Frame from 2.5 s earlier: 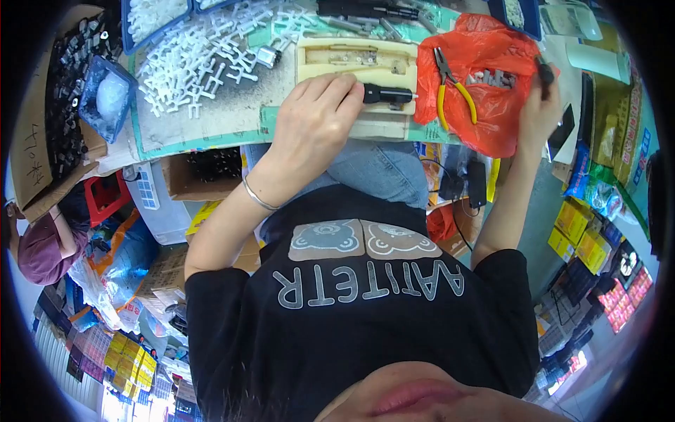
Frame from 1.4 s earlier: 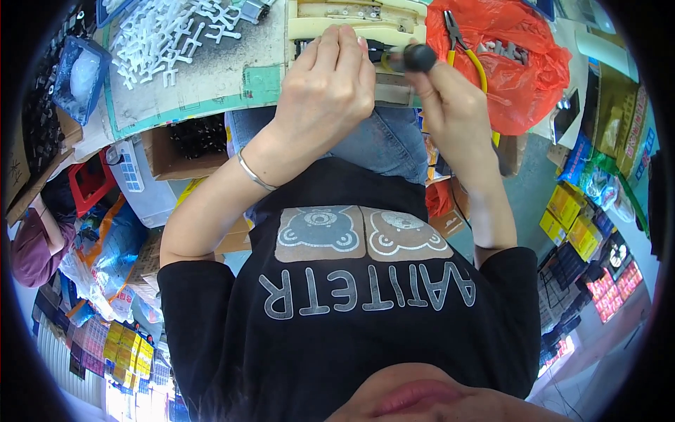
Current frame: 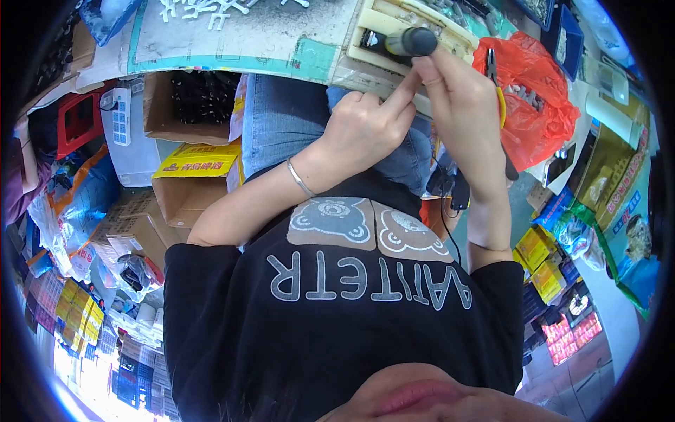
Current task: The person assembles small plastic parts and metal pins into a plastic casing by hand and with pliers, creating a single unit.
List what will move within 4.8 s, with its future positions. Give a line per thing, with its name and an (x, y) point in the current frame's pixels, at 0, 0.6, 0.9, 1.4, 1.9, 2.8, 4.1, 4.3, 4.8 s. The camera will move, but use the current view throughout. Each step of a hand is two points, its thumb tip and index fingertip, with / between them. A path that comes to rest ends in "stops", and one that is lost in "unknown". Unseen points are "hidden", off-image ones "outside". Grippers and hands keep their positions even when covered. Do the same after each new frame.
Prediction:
small hammer: (443, 76) (561, 108) (549, 134) stops
yellow-handled pliers: (496, 87) (496, 87) (496, 87) (511, 81) (479, 91) (497, 80) (504, 84) stops
assembled black plastic casing: (399, 51) (399, 51) (413, 65) (432, 42) (424, 50) (202, 99) hidden hidden hidden
black plastic casing half: (471, 5) (471, 5) (471, 5) (471, 5) (471, 5) (471, 5) (401, 56) (405, 54) (409, 57)
small silver motor: outside outside outside outside outside outside (374, 31) (383, 45) (377, 49)
left hand: (394, 113)/(390, 109) (397, 107)/(406, 102) (410, 79)/(423, 49) (452, 52)/(452, 44) (444, 61)/(457, 36) (240, 129)/(240, 113) (367, 45)/(377, 24) (361, 54)/(381, 44) (355, 58)/(379, 47)
right hand: (413, 65)/(413, 43) (555, 94)/(566, 91) (522, 104)/(532, 96) (497, 101)/(498, 110) (450, 137)/(459, 133) (480, 95)/(493, 95) (429, 83)/(430, 79) stops

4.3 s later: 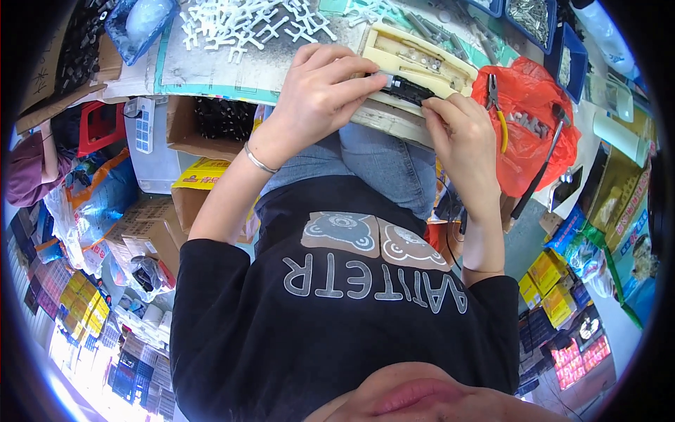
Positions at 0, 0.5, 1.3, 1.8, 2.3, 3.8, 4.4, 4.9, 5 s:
black plastic casing half: (403, 90) (408, 91) (420, 93) stops
white plastic gear: hidden hidden hidden hidden (489, 10) (391, 85) (397, 89) stops
thin metal pin: hidden hidden hidden (530, 5) (511, 19) (395, 86) hidden hidden hidden
thin metal pin: hidden hidden hidden hidden hidden hidden hidden (475, 7) (462, 18)
left hand: (365, 89)/(382, 80) (359, 93)/(380, 83) outside outside outside (393, 103)/(384, 100) outside outside (427, 12)/(430, 12)
right hand: (430, 114)/(432, 111) (428, 115)/(428, 111) (524, 13)/(531, 8) (524, 4)/(533, 11) (523, 32)/(534, 36) (456, 63)/(472, 50) (530, 14)/(537, 23) (497, 33)/(521, 45) (474, 31)/(491, 35)

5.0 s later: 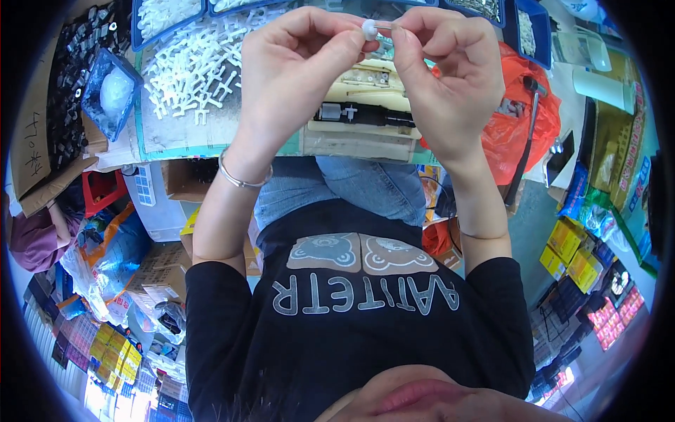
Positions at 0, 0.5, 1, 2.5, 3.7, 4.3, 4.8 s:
white plastic gear: (369, 28) (373, 65) (380, 99) (359, 115) stops
thin metal pin: (384, 28) (388, 63) (386, 97) hidden hidden hidden hidden
white plastic gear: hidden hidden hidden hidden (346, 58) (377, 140) (367, 115)
thin metal pin: hidden hidden hidden hidden (359, 62) (380, 142) (371, 115)
left hand: (350, 33)/(355, 31) (360, 71)/(363, 67) (375, 112)/(370, 101) (212, 37)/(205, 20) (316, 53)/(345, 43) (369, 125)/(379, 121) (353, 139)/(355, 121)
right hand: (400, 37)/(418, 36) (391, 78)/(416, 84) (391, 107)/(403, 103) outside (365, 72)/(394, 73) (392, 144)/(390, 134) (383, 121)/(385, 116)

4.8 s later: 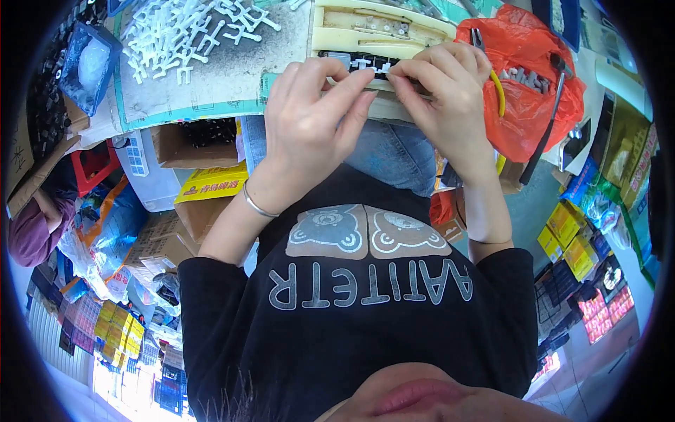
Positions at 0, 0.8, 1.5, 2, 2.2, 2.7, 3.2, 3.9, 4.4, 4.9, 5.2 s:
white cross-shaped plastic rod: hidden hidden outside (268, 6) (243, 24) (83, 75) (134, 50) (335, 32) (402, 66) (392, 68) (390, 68)
gray plastic sleeve: hidden hidden (474, 6) (407, 3) (384, 9) (403, 2) (416, 7) (378, 35) (427, 78) (413, 75) (419, 76)
left hand: (363, 97)/(367, 76) (341, 86)/(357, 61) (294, 8)/outside (264, 19)/(258, 13) (240, 37)/(237, 26) (79, 85)/(79, 73) (88, 74)/(90, 64) (292, 40)/(300, 17) (359, 91)/(371, 74) (365, 90)/(377, 72) outside
right hand: (399, 79)/(402, 73) (416, 65)/(414, 59) (458, 13)/outside (408, 15)/outside (393, 25)/(386, 3) (410, 20)/outside (422, 25)/outside (392, 81)/(397, 34) (432, 104)/(440, 83) (421, 95)/(430, 75) (460, 91)/(480, 70)

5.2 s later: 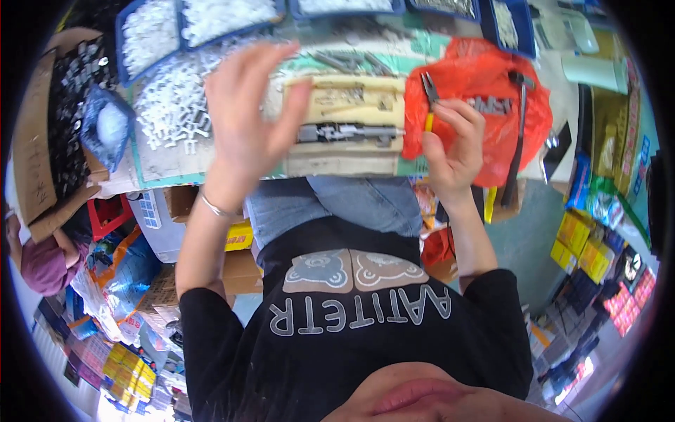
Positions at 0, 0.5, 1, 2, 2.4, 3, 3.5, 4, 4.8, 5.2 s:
small hammer: (520, 135) (520, 135) (520, 135) (520, 135) (520, 135) (520, 135) (551, 116) (437, 157) (427, 159) (442, 169)
black plastic casing cover: hidden hidden hidden (265, 31) (371, 61) (310, 105) (347, 134) (352, 132) (338, 132) (338, 132)
black plastic casing half: hidden hidden hidden (195, 29) (247, 74) (253, 113) stops
left hand: (304, 84)/(294, 50) outside outside (147, 31)/(175, 0) (241, 85)/(238, 56) (297, 124)/(289, 91) (332, 149)/(339, 128) (335, 140)/(333, 139) (339, 146)/(337, 127) (339, 145)/(335, 127)
right hand: (414, 139)/(426, 115) (429, 122)/(440, 104) (426, 111)/(432, 95) (306, 45)/(303, 20) (370, 118)/(378, 66) (480, 86)/(502, 68) (540, 91)/(543, 86) (422, 149)/(420, 125) (413, 146)/(413, 132) (426, 146)/(426, 134)

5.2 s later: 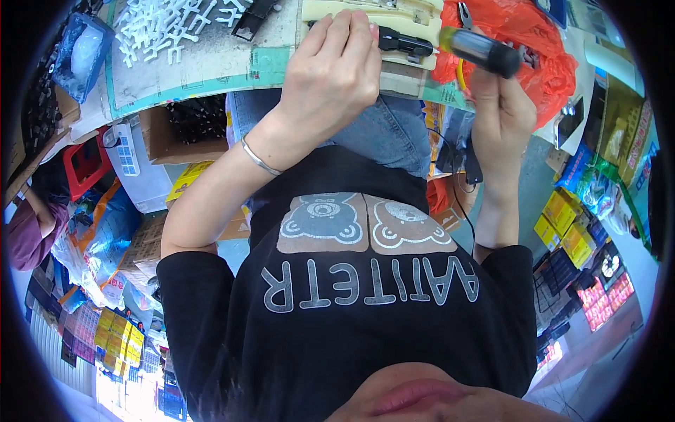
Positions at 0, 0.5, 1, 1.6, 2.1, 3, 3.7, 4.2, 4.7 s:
small hammer: (496, 90) (415, 38) (359, 78) (556, 57) (553, 85) (553, 85) (553, 85) hidden hidden
yellow-handled pliers: (466, 30) (466, 30) (466, 30) (466, 30) (473, 47) (419, 61) (470, 42) stops
black plastic casing half: (381, 42) (381, 42) (381, 42) (381, 42) (402, 36) (365, 30) (188, 123) hidden hidden
black plastic casing cover: (382, 38) (382, 38) (382, 38) (382, 38) (401, 32) (364, 27) (187, 120) hidden hidden
left hand: (364, 54)/(363, 32) (365, 93)/(369, 94) (368, 105)/(365, 102) (365, 86)/(383, 75) (413, 56)/(410, 21) (367, 46)/(366, 15) (223, 122)/(225, 117) (230, 110)/(223, 100) outside
right hand: (468, 69)/(465, 59) (394, 23)/(395, 15) (349, 58)/(340, 31) (546, 47)/(562, 48) (480, 58)/(494, 62) (401, 91)/(414, 90) unknown

